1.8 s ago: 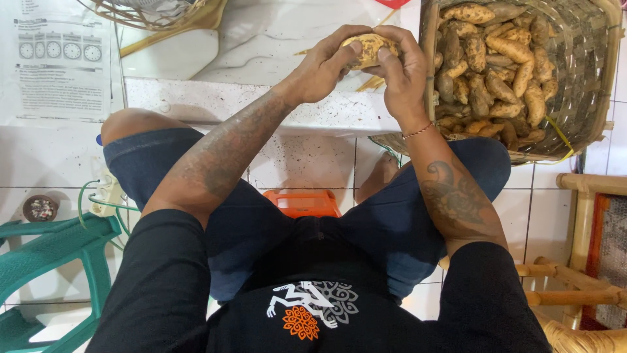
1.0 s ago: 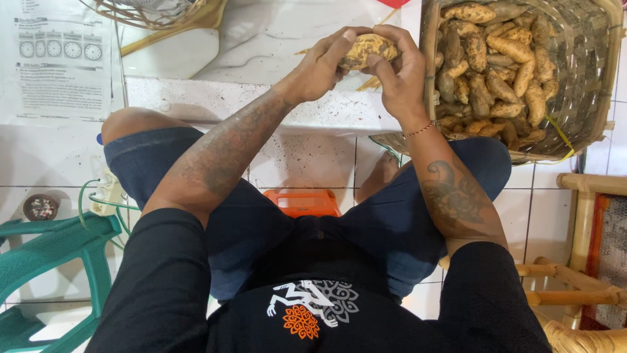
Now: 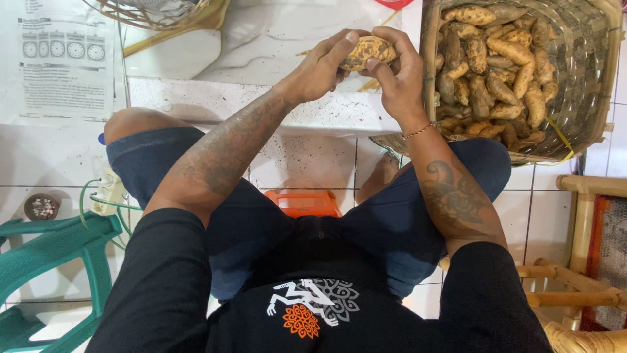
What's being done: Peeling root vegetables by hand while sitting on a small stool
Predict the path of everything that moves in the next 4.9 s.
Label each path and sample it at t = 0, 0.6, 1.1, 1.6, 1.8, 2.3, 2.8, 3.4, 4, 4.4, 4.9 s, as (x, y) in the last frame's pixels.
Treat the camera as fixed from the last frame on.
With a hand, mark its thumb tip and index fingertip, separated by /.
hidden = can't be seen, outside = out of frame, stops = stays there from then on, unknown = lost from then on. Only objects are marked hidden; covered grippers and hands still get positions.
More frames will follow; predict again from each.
left hand: (353, 33)/(375, 43) (367, 67)/(374, 36) (360, 73)/(379, 32) (361, 73)/(379, 33) (363, 72)/(381, 33) (361, 74)/(379, 34) (371, 64)/(379, 34) (343, 17)/(372, 36) (359, 49)/(371, 31) (350, 51)/(377, 33) (361, 47)/(372, 33)
right hand: (372, 59)/(372, 32) (377, 57)/(377, 30) (376, 54)/(376, 31) (375, 54)/(379, 31) (375, 52)/(379, 30) (379, 51)/(380, 31) (380, 48)/(377, 32) (378, 49)/(381, 25) (401, 42)/(381, 30) (406, 43)/(386, 29) (392, 48)/(380, 31)

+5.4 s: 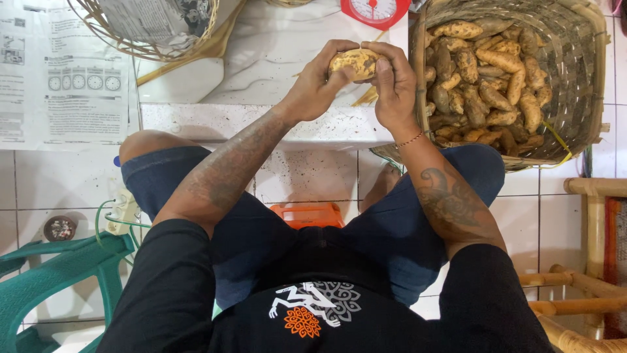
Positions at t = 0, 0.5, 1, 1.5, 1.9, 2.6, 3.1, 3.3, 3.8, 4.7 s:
left hand: (347, 69)/(358, 49) (354, 69)/(356, 47) (340, 72)/(357, 47) (354, 69)/(359, 49) (345, 76)/(360, 50) (341, 82)/(359, 49) (358, 73)/(360, 51) (342, 68)/(362, 49) (364, 91)/(365, 50) (354, 65)/(359, 55)
right hand: (382, 62)/(369, 47) (380, 63)/(367, 47) (381, 62)/(367, 48) (379, 62)/(365, 50) (380, 63)/(368, 49) (377, 64)/(366, 50) (379, 63)/(363, 49) (375, 65)/(367, 47) stops

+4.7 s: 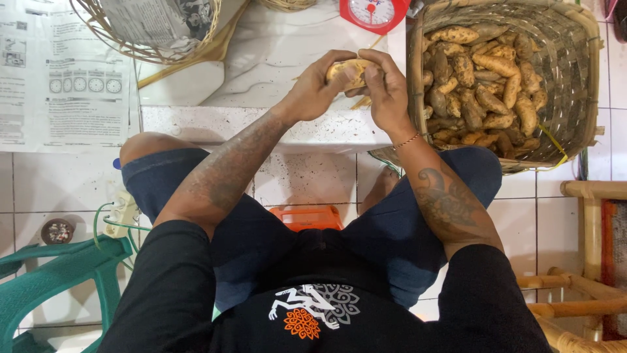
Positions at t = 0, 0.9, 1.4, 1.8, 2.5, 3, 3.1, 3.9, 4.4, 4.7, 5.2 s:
left hand: (353, 69)/(357, 59) (354, 68)/(360, 56) (356, 87)/(343, 62) (358, 88)/(350, 59) (350, 63)/(353, 64) (350, 64)/(353, 67) (353, 71)/(349, 65) (355, 76)/(344, 49) (357, 81)/(343, 56) (359, 82)/(343, 57) (350, 84)/(343, 59)
right hand: (369, 68)/(360, 53) (370, 69)/(363, 51) (342, 94)/(353, 53) (349, 89)/(357, 52) (378, 66)/(356, 57) (380, 70)/(358, 59) (375, 72)/(357, 55) (349, 86)/(358, 49) stops

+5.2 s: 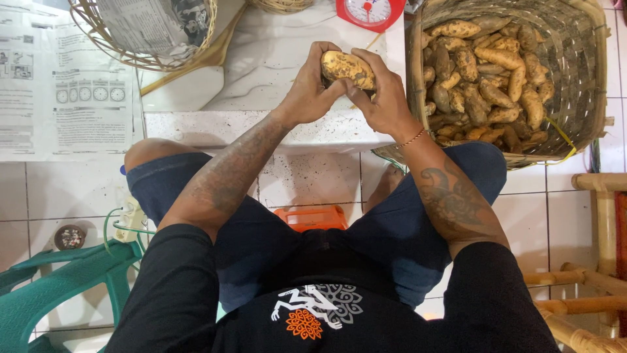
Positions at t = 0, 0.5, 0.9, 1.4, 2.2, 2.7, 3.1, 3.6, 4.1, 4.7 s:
yellow-brown sweet potato: (348, 70) (345, 67) (343, 67) (346, 70) (343, 81) (345, 80) (345, 81) (346, 81) stops
left hand: (347, 82)/(339, 58) (344, 63)/(337, 60) (339, 56)/(334, 58) (340, 54)/(335, 64) (341, 83)/(345, 73) (351, 80)/(347, 72) (350, 85)/(346, 72) (349, 81)/(345, 76) (336, 72)/(343, 77) (344, 70)/(346, 78)
right hand: (346, 84)/(352, 50) (364, 74)/(352, 50) (359, 81)/(353, 49) (343, 93)/(351, 50) (338, 99)/(343, 59) stops

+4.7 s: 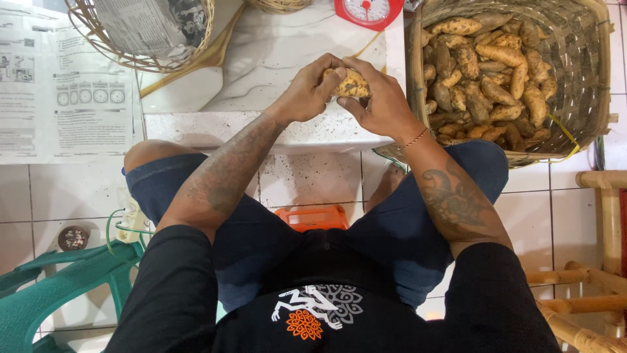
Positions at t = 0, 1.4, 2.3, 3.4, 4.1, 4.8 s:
left hand: (342, 69)/(345, 77) (350, 80)/(354, 77) (340, 63)/(358, 67) (341, 63)/(353, 67) (337, 58)/(348, 67) (333, 55)/(342, 68)
right hand: (340, 98)/(344, 59) (340, 100)/(345, 60) (355, 81)/(351, 54) (361, 90)/(351, 53) (356, 89)/(342, 57) (351, 82)/(341, 57)

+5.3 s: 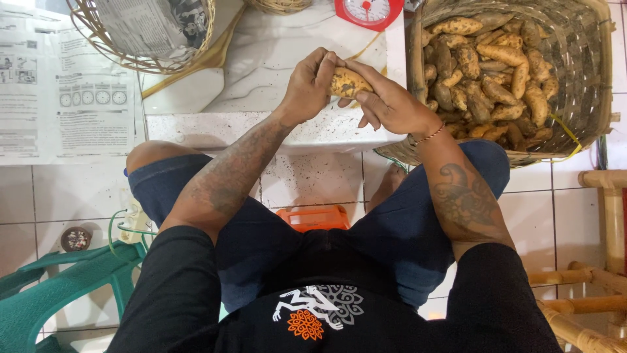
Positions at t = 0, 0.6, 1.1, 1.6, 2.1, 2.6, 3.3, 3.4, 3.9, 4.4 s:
left hand: (334, 54)/(340, 70) (325, 51)/(335, 64) (319, 44)/(331, 60) (331, 54)/(336, 68) (323, 46)/(332, 62) (326, 49)/(335, 65) stops
right hand: (356, 95)/(343, 61) (358, 70)/(346, 61) (357, 80)/(343, 57) (349, 80)/(341, 62) (355, 88)/(343, 58) (356, 83)/(343, 59) (356, 79)/(341, 58) stops

